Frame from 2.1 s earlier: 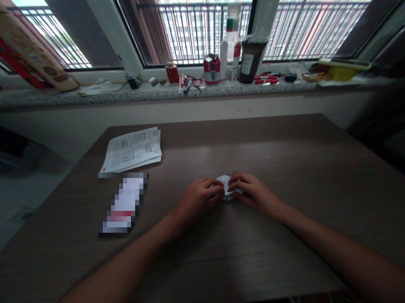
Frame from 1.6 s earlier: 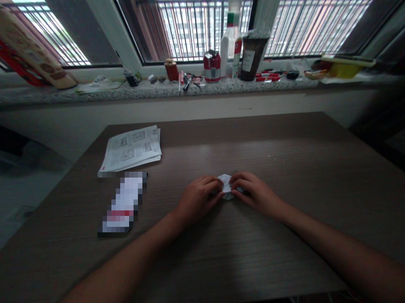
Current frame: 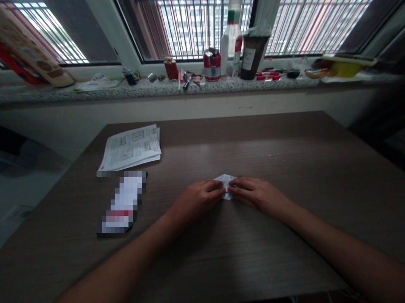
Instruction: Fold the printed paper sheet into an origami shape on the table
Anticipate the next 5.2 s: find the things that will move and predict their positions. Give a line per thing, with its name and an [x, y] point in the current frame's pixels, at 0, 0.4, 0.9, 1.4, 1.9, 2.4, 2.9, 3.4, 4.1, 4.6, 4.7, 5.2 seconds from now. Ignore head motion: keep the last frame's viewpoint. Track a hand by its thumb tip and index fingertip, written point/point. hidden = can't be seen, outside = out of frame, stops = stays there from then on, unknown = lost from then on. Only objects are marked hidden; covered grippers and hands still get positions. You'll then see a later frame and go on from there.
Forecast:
left hand: [220, 197]/[227, 192] [220, 196]/[224, 191] [222, 197]/[224, 198] [223, 196]/[224, 195] [221, 191]/[224, 190] [221, 199]/[227, 193] [220, 199]/[228, 192] [219, 200]/[228, 193] [220, 202]/[230, 193] [211, 206]/[223, 194] [210, 207]/[221, 195] [214, 210]/[223, 196]

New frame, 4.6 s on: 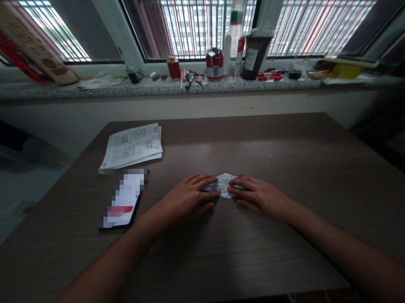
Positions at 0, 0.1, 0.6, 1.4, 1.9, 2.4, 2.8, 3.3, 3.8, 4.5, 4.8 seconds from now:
left hand: [212, 204]/[223, 193] [210, 205]/[222, 194] [214, 208]/[224, 194] [226, 223]/[232, 197] [228, 218]/[231, 193] [230, 219]/[233, 193] [228, 218]/[234, 196] [227, 220]/[235, 201] [226, 218]/[235, 198] [225, 220]/[235, 204] [226, 221]/[235, 203]
right hand: [239, 202]/[226, 191] [239, 202]/[226, 191] [239, 202]/[228, 186] [241, 195]/[230, 181] [239, 196]/[229, 180] [239, 191]/[230, 173] [239, 188]/[229, 172] [237, 194]/[226, 178] [238, 195]/[226, 179] [238, 190]/[226, 176] [238, 191]/[227, 177]

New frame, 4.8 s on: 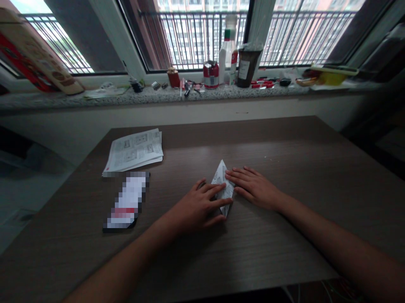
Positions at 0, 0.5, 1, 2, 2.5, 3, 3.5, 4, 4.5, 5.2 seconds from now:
folded white origami paper: [223, 189] [222, 177] [223, 183] stops
left hand: [225, 219]/[233, 202] [221, 204]/[225, 186] [219, 204]/[225, 190] [218, 197]/[222, 189] [218, 199]/[223, 189] [215, 194]/[222, 188] [212, 185]/[213, 182] [215, 188]/[220, 181] [221, 201]/[228, 191] [220, 195]/[224, 193]
right hand: [236, 191]/[225, 177] [238, 193]/[228, 183] [237, 193]/[228, 182] [237, 192]/[230, 188] [236, 190]/[231, 188] [238, 187]/[232, 186] [241, 180]/[235, 180] [239, 179]/[235, 178] [237, 184]/[232, 180] [235, 196]/[229, 192]

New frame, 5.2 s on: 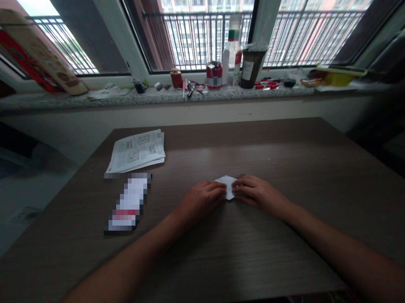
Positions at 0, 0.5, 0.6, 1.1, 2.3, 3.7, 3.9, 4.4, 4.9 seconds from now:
left hand: [223, 198]/[227, 196] [223, 197]/[226, 195] [224, 197]/[226, 194] [225, 194]/[226, 192] [224, 189]/[220, 192] [220, 201]/[230, 192] [221, 201]/[230, 192] [218, 200]/[230, 191] [217, 200]/[229, 192]

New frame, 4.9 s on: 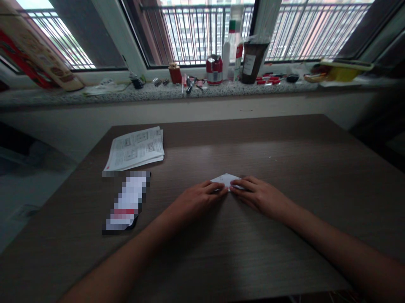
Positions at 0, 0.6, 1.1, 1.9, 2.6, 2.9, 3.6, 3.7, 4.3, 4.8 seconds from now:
folded white origami paper: [227, 182] [225, 182] [226, 181] [225, 191] stops
left hand: [217, 198]/[230, 191] [208, 199]/[220, 192] [215, 213]/[225, 199] [224, 223]/[235, 203] [226, 225]/[235, 199] [226, 224]/[236, 203] [226, 223]/[233, 195] [226, 223]/[233, 193] [227, 221]/[234, 195] [227, 219]/[235, 198]
right hand: [239, 197]/[228, 190] [239, 197]/[228, 190] [240, 199]/[230, 184] [239, 197]/[228, 180] [238, 194]/[226, 179] [238, 194]/[226, 180] [234, 200]/[225, 179] [235, 202]/[226, 178] [236, 190]/[226, 179] [237, 192]/[227, 186]

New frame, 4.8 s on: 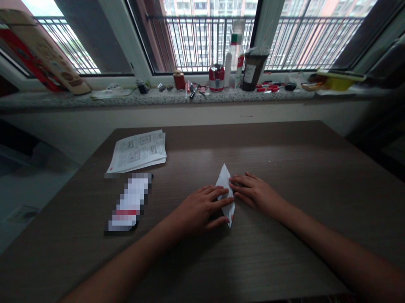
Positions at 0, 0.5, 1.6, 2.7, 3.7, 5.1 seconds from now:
left hand: [228, 222]/[236, 201] [227, 218]/[235, 199] [222, 203]/[229, 194] [224, 191]/[224, 192] [222, 199]/[230, 193] [218, 203]/[229, 193]

